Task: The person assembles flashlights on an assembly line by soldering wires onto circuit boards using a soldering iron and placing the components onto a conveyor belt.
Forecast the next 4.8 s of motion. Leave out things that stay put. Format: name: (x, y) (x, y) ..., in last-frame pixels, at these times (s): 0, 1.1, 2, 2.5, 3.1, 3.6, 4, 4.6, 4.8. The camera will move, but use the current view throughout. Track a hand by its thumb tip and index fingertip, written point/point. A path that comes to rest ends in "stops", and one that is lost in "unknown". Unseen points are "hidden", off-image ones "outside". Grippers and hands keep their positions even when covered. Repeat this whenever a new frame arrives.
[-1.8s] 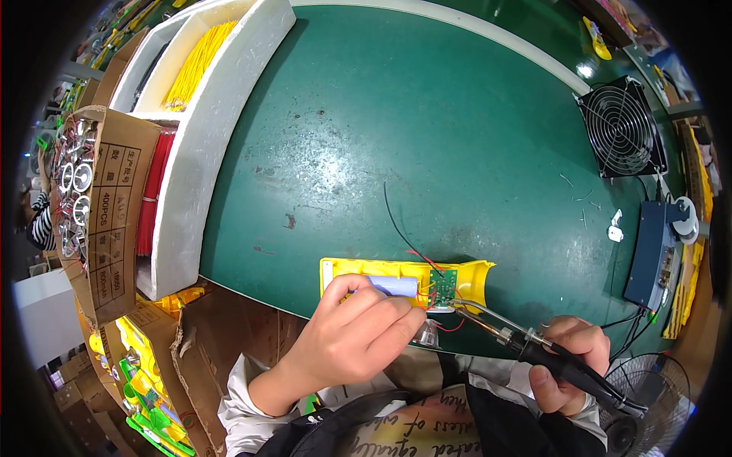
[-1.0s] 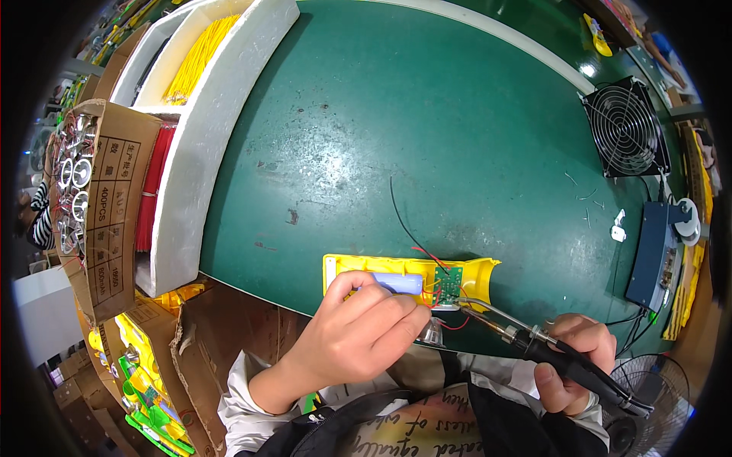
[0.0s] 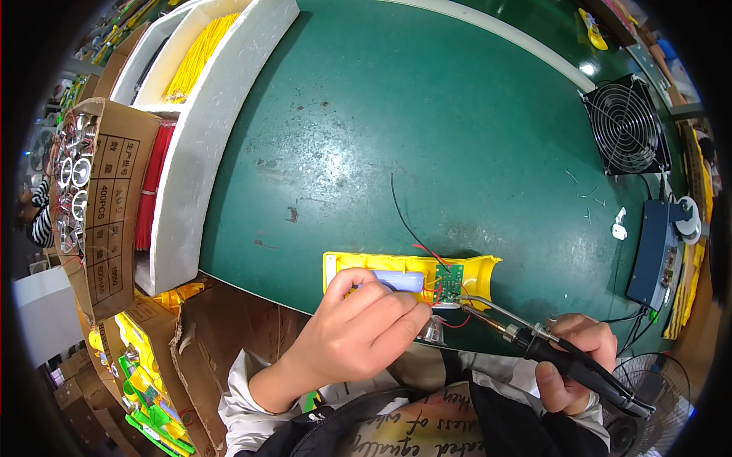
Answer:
black soldering iron: (555, 355) (554, 359) (561, 360) (576, 354) (588, 319) (585, 314) (597, 295) (636, 270) (637, 275)
yellow flashlight shell with battery: (412, 278) (411, 278) (412, 278) (412, 278) (409, 281) (409, 283) (409, 277) (424, 217) (441, 17)
silver reflector with wires: (431, 330) (431, 331) (431, 331) (431, 331) (430, 330) (429, 331) (428, 329) (463, 292) (494, 38)
left hand: (410, 320)/(418, 308) (407, 319)/(420, 307) (407, 317)/(417, 307) (407, 318)/(417, 305) (403, 313)/(413, 303) (406, 314)/(414, 306) (403, 314)/(413, 305) (386, 250)/(397, 199) (424, 33)/(410, 7)
right hand: (529, 363)/(564, 342) (529, 372)/(561, 343) (535, 381)/(565, 352) (573, 371)/(592, 339) (602, 326)/(597, 305) (598, 321)/(594, 298) (608, 297)/(604, 282) (637, 260)/(635, 252) (642, 276)/(640, 268)

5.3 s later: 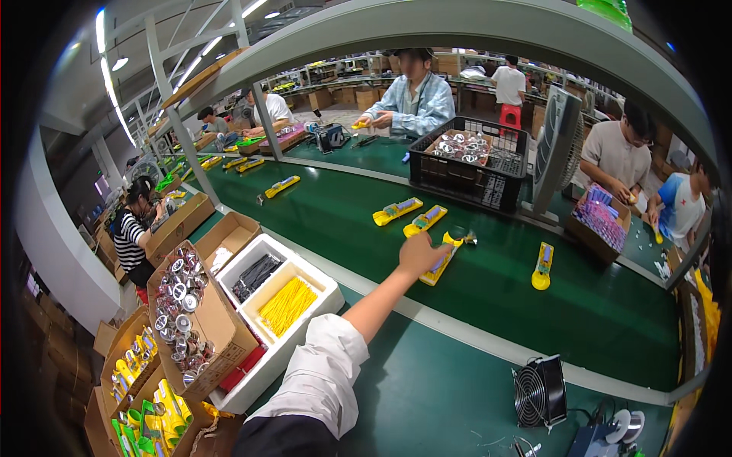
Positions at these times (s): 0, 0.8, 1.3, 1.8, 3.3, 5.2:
black soldering iron: (524, 450) outside outside outside outside outside
yellow flashlight shell with battery: (440, 258) (425, 246) stops
yellow flashlight shell with battery: (426, 221) (411, 280) (387, 434) (389, 435) (389, 435) (396, 438)
silver reflector with wires: (470, 238) (454, 236) stops
silver reflector with wires: hidden hidden hidden (189, 287) (326, 446) outside
left hand: (446, 254)/(427, 247) (399, 300)/(393, 274) (373, 448)/(365, 426) (190, 295)/(188, 287) outside/(341, 454) (360, 449)/(356, 450)

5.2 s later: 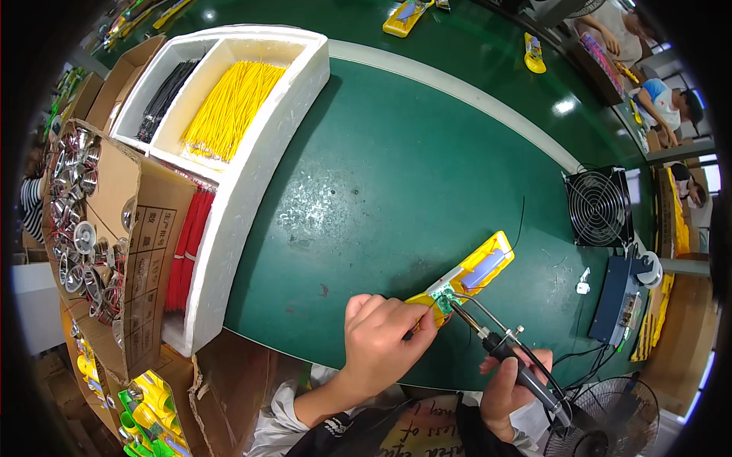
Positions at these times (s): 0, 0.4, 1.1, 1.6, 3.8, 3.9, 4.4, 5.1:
black soldering iron: (514, 363) (514, 364) (525, 372) (560, 362) (514, 369) stops
right hand: (506, 357)/(518, 354) (506, 360)/(518, 354) (527, 375)/(534, 363) (562, 351)/(564, 354) (513, 365)/(523, 358) (512, 365)/(523, 358) (511, 369)/(523, 358) (506, 369)/(521, 359)

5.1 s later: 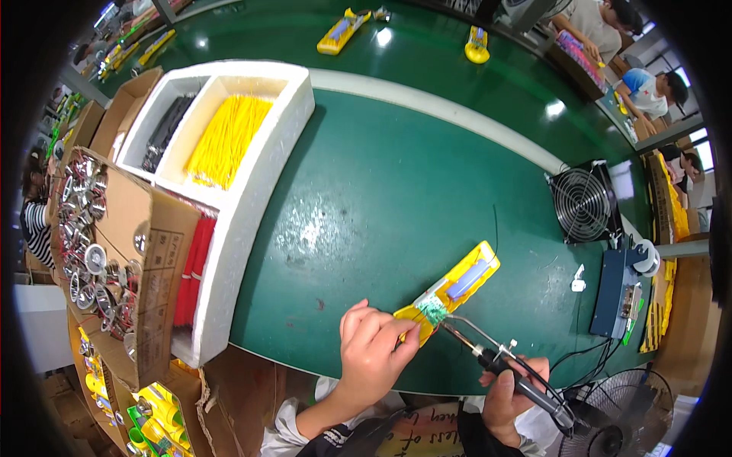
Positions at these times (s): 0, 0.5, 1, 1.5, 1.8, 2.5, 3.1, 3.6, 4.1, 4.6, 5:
black soldering iron: (509, 375) (533, 375) (557, 364) (576, 359) (570, 337) (548, 283) (574, 299) (599, 282) (594, 291) (585, 346) (579, 360)
yellow flashlight shell with battery: (451, 290) (454, 302) (468, 317) (451, 192) (409, 53) (394, 25) stops
yellow flashlight shell with battery: (477, 45) (477, 45) (477, 45) (477, 45) (477, 45) (467, 36) (469, 102) (453, 326) stops
silver reflector with wires: (399, 340) hidden hidden hidden hidden (369, 41) stops
silver reflector with wires: (141, 238) (141, 238) (141, 238) (141, 238) (141, 238) (141, 238) (141, 238) (141, 238) (170, 223) (320, 332) (328, 326)
left hand: (412, 329)/(409, 326) (408, 322)/(405, 319) (425, 319)/(407, 293) (441, 204)/(419, 182) (412, 68)/(393, 57) (468, 49)/(448, 40) (455, 130)/(443, 126) (429, 350)/(412, 336) (160, 230)/(158, 210) (311, 326)/(310, 310) (353, 328)/(351, 308)
right hand: (501, 371)/(516, 362) (530, 366)/(535, 364) (560, 356)/(560, 355) (579, 346)/(576, 343) (569, 339)/(568, 337) (566, 322)/(564, 321) (586, 321)/(580, 325) (605, 324)/(607, 317) (601, 315)/(595, 312) (590, 340)/(587, 335) (583, 356)/(581, 351)

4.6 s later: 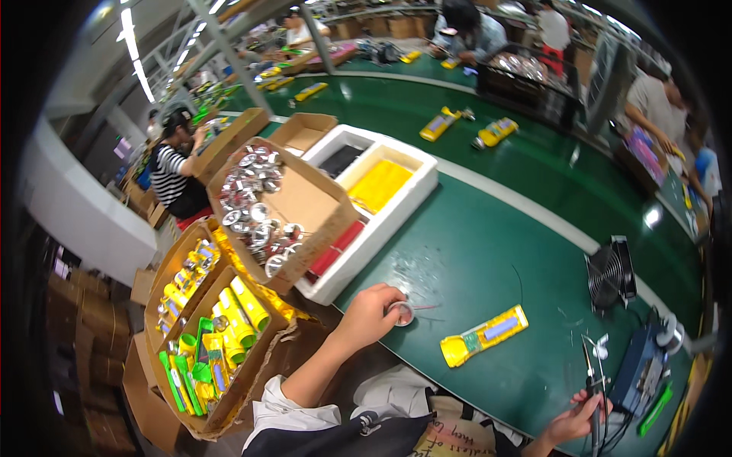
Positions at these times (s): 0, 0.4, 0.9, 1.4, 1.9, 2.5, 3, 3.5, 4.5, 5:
black soldering iron: (594, 402) (586, 418) (582, 424) (576, 415) (579, 414) (540, 417) (556, 418) (557, 420) (521, 420) (507, 412)
silver reflector with wires: (400, 313) (405, 315) (408, 318) (415, 334) hidden hidden hidden hidden hidden hidden
left hand: (397, 307)/(400, 298) (421, 323)/(425, 310) (414, 338)/(419, 331) (430, 344)/(433, 343) (449, 352)/(450, 350) (453, 356)/(453, 356) (462, 375)/(466, 366) (467, 370)/(465, 364) (457, 360)/(456, 360) (458, 362)/(456, 362)
right hand: (599, 396)/(598, 393) (590, 413)/(591, 410) (587, 418)/(587, 415) (581, 408)/(581, 409) (583, 408)/(583, 410) (547, 410)/(547, 416) (563, 413)/(560, 415) (562, 414)/(563, 414) (526, 415)/(530, 417) (504, 408)/(515, 411)

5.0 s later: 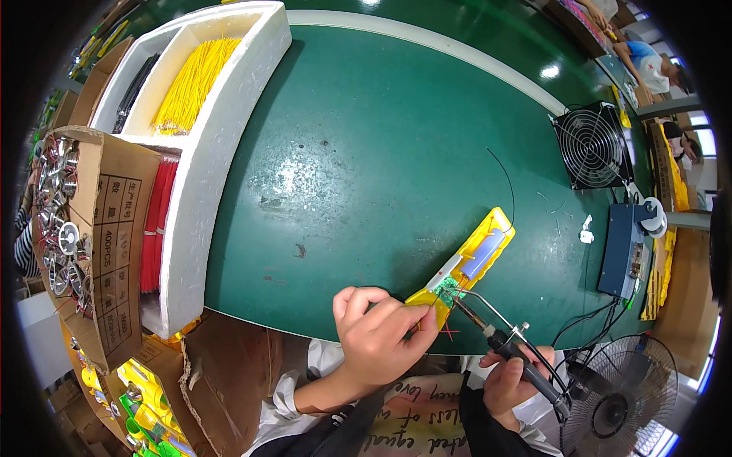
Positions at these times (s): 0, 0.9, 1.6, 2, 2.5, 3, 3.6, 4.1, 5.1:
black soldering iron: (516, 358) (515, 357) (546, 363) (572, 341) (572, 337) (543, 358) (527, 350) stops
silver reflector with wires: hidden hidden hidden (396, 330) (388, 330) (382, 320) hidden hidden hidden
left hand: (420, 309)/(420, 315) (418, 309)/(420, 314) (414, 306)/(417, 312) (410, 306)/(412, 309) (417, 332)/(422, 327) (420, 321)/(421, 320) stops
right hand: (515, 361)/(521, 347) (514, 361)/(521, 347) (551, 357)/(552, 353) (574, 330)/(573, 332) (577, 329)/(574, 329) (550, 356)/(550, 345) (527, 348)/(531, 340) stops

